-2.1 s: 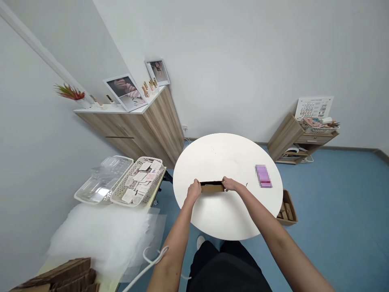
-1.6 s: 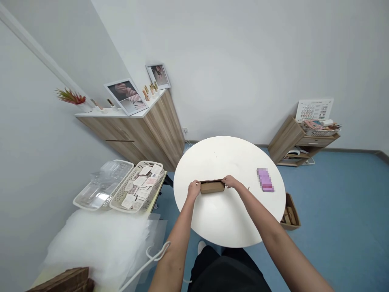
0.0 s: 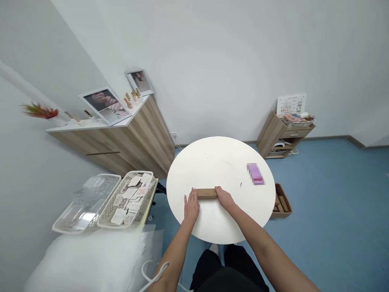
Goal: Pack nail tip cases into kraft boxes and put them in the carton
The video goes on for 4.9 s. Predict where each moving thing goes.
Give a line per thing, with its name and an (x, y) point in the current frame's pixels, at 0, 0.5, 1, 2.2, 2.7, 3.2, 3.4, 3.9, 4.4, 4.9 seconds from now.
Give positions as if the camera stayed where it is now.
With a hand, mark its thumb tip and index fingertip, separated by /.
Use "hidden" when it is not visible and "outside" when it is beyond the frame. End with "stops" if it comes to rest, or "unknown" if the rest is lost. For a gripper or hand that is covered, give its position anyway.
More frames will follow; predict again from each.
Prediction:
small kraft box: (206, 194) (249, 202) (319, 226) (292, 186) (271, 192) (273, 192) (273, 192) hidden hidden hidden
left hand: (194, 203)/(196, 188) (236, 201)/(242, 195) (300, 221)/(311, 217) (281, 185)/(287, 183) (272, 195)/(274, 191) (284, 195)/(285, 191) (299, 195)/(301, 190) (281, 222)/(279, 212) outside/(193, 288) (126, 278)/(128, 266)
right hand: (220, 197)/(213, 189) (263, 213)/(258, 203) (331, 244)/(328, 226) (298, 189)/(297, 189) (279, 188)/(278, 190) (294, 190)/(293, 191) (303, 190)/(300, 189) (293, 199)/(285, 195) (214, 240)/(210, 236) (151, 228)/(150, 226)

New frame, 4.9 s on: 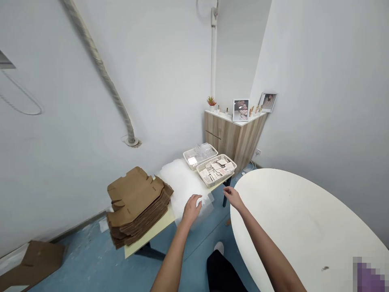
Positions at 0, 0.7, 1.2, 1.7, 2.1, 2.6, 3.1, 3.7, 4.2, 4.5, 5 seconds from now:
clear plastic hinged case: hidden (198, 145) (198, 145) (209, 141) (254, 174) (293, 207) (291, 207) (280, 224) (274, 220) stops
left hand: (199, 202)/(203, 197) (198, 150)/(193, 145) (199, 148)/(197, 141) (212, 148)/(210, 137) (254, 181)/(252, 167) (286, 200)/(294, 210) (289, 204)/(288, 208) (269, 211)/(266, 213) (253, 200)/(254, 199) (225, 178)/(227, 174) (218, 185)/(220, 174)
right hand: (224, 192)/(222, 191) (215, 166)/(214, 166) (217, 163)/(217, 162) (223, 159)/(224, 159) (255, 181)/(256, 175) (291, 216)/(292, 205) (292, 211)/(289, 203) (293, 232)/(291, 233) (280, 218)/(280, 215) (243, 183)/(242, 180) (221, 172)/(223, 168)

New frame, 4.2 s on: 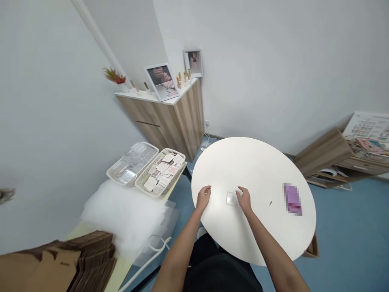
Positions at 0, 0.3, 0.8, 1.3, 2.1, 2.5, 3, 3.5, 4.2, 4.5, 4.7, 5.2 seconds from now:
clear plastic hinged case: (225, 197) (225, 197) (225, 197) (225, 197) (225, 197) (225, 197) (225, 197) (240, 198) (233, 199) stops
card of pink nail tips: hidden (174, 172) (174, 172) (171, 171) (229, 196) (230, 198) (232, 196) stops
left hand: (211, 190)/(212, 188) (174, 185)/(175, 178) (172, 194)/(169, 181) (171, 196)/(168, 181) (212, 207)/(215, 194) (223, 215)/(228, 199) (232, 213)/(236, 200) (230, 210)/(228, 193) (225, 211)/(233, 198) (226, 211)/(233, 198) (221, 210)/(228, 199) (174, 219)/(176, 212)
right hand: (238, 191)/(237, 187) (197, 179)/(195, 175) (171, 175)/(172, 169) (169, 176)/(171, 167) (234, 201)/(230, 192) (234, 203)/(231, 191) (249, 207)/(251, 200) (248, 202)/(248, 197) (229, 213)/(230, 200) (228, 214)/(229, 200) (234, 212)/(231, 200) (191, 211)/(186, 206)

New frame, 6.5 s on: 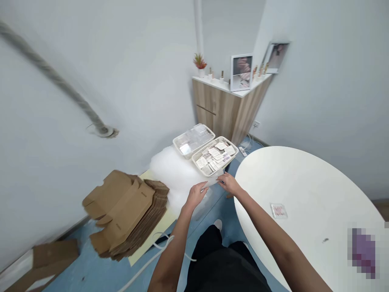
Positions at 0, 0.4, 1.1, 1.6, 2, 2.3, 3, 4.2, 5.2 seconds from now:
clear plastic hinged case: (279, 211) (279, 211) (279, 211) (279, 211) (279, 206) (277, 205) (296, 212) (289, 217) (294, 218)
card of pink nail tips: (279, 211) (279, 211) (279, 211) (279, 211) (284, 211) (288, 212) (296, 212) hidden hidden
translucent white wrapping sheet: (193, 191) (231, 186) (277, 189) (276, 190) (266, 185) (265, 186) (282, 201) (294, 214) (290, 215)
left hand: (207, 188)/(210, 183) (251, 198)/(256, 191) (258, 187)/(266, 181) (257, 200)/(253, 188) (247, 193)/(248, 181) (255, 203)/(259, 192) (279, 233)/(281, 213) (264, 229)/(273, 220) (280, 209)/(277, 212)
right hand: (219, 182)/(216, 182) (275, 194)/(267, 188) (290, 228)/(284, 223) (296, 219)/(296, 213) (282, 215)/(282, 213) (276, 212)/(282, 205) (296, 218)/(301, 213) (287, 235)/(286, 224) (302, 231)/(298, 231)

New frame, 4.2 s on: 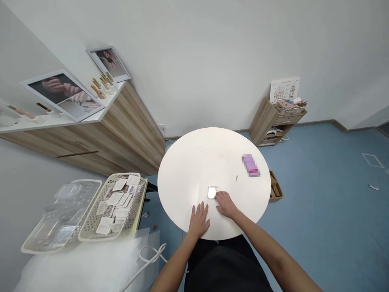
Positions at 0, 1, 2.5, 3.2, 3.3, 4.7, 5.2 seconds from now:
translucent white wrapping sheet: (213, 187) (212, 190) (214, 189) (212, 196) (212, 193) stops
left hand: (207, 219)/(208, 204) (201, 196)/(202, 199) (212, 199)/(214, 188) (208, 201)/(210, 198) (208, 197)/(209, 197) (208, 200)/(211, 188) (206, 193)/(209, 189)
right hand: (219, 206)/(214, 200) (220, 196)/(221, 198) (218, 199)/(213, 188) (218, 199)/(216, 197) (217, 196)/(216, 195) (217, 197)/(211, 188) (216, 191)/(212, 189)

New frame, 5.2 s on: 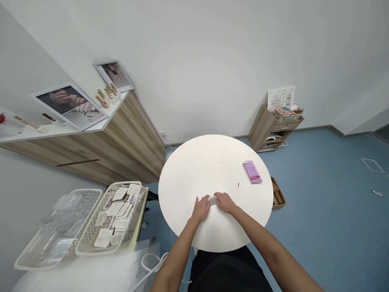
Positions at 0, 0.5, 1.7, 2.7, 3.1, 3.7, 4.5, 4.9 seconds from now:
translucent white wrapping sheet: (212, 200) (211, 198) (207, 198) (211, 191) (210, 189) (208, 183) (205, 185) (210, 190)
left hand: (208, 202)/(211, 197) (208, 206)/(213, 194) (204, 210)/(209, 199) (210, 208)/(214, 203) (209, 207)/(216, 199) (209, 191)/(210, 183) (205, 200)/(208, 189) (173, 229)/(173, 220)
right hand: (218, 199)/(214, 198) (217, 193)/(214, 193) (214, 209)/(210, 205) (218, 212)/(210, 203) (220, 209)/(211, 198) (212, 190)/(210, 187) (212, 184)/(210, 182) (185, 206)/(181, 205)

